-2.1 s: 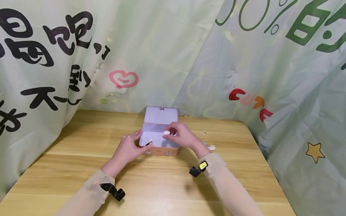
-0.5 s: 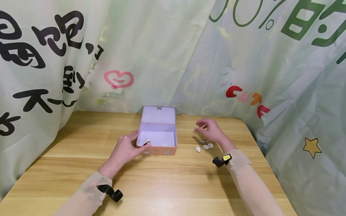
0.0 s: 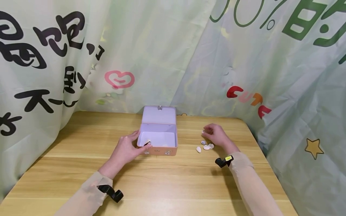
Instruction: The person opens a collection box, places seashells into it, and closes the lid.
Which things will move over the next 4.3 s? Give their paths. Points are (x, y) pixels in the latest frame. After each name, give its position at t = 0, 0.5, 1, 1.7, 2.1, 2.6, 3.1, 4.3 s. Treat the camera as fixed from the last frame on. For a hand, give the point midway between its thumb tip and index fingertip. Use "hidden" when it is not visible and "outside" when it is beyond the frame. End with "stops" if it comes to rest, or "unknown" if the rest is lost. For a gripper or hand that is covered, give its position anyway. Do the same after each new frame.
small white seashell: (203, 131) (203, 132) (203, 132) (202, 131) (200, 127) (190, 126) (178, 126) (162, 132)
right hand: (206, 131) (206, 132) (206, 133) (205, 132) (201, 128) (190, 126) (178, 127) (161, 135)

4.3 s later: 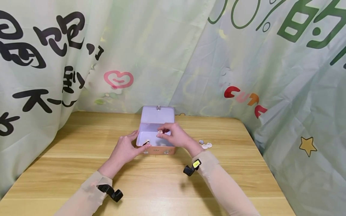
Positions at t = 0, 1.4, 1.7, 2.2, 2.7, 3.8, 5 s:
round pinkish-white seashell: (209, 145) (209, 145) (209, 145) (209, 145) (208, 144) (208, 146) (187, 132)
right hand: (160, 134) (195, 136) (205, 140) (211, 147) (210, 145) (208, 147) (188, 134)

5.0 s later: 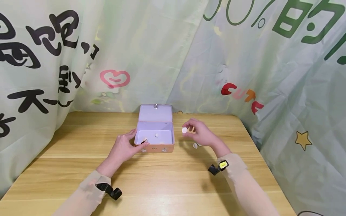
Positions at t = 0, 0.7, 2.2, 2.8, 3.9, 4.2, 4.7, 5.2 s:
round pinkish-white seashell: (184, 130) (165, 130) (168, 141) stops
right hand: (185, 132) (166, 132) (202, 138) (202, 139) (202, 138) (200, 142) (199, 144) (199, 142)

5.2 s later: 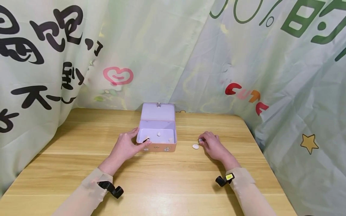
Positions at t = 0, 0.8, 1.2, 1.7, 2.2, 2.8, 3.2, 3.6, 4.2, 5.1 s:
gray patterned seashell: (201, 140) (189, 127) (174, 127) (164, 130) (156, 142) stops
white oval seashell: (196, 146) (196, 146) (196, 146) (196, 146) (196, 146) (196, 146) (196, 146) (196, 146) (195, 141) (172, 128)
right hand: (202, 142) (189, 128) (176, 127) (165, 131) (165, 131) (186, 131) (196, 141) (197, 149) (196, 144) (173, 130)

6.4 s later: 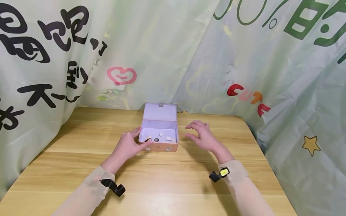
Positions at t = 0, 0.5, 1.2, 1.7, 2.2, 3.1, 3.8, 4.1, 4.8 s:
white teardrop seashell: hidden hidden (208, 143) (204, 137) (188, 130) (167, 128) (173, 141) stops
left hand: (149, 135) (149, 135) (149, 135) (149, 135) (148, 134) (148, 135) (148, 134) (146, 130) (144, 112)
right hand: (188, 133) (206, 138) (210, 145) (206, 139) (190, 131) (169, 129) (170, 129) (176, 124) (180, 115)

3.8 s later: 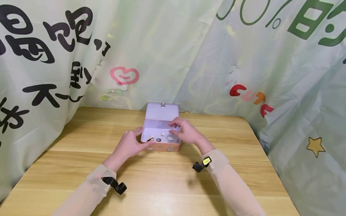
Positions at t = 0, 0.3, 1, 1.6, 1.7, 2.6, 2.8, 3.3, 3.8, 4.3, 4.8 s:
left hand: (150, 134) (148, 130) (147, 112) (150, 112) (149, 112) (147, 107) (147, 107) (147, 109) (147, 115) (148, 120) (147, 122)
right hand: (172, 129) (178, 124) (182, 115) (181, 115) (181, 115) (183, 110) (184, 111) (185, 115) (185, 119) (184, 123) (184, 126)

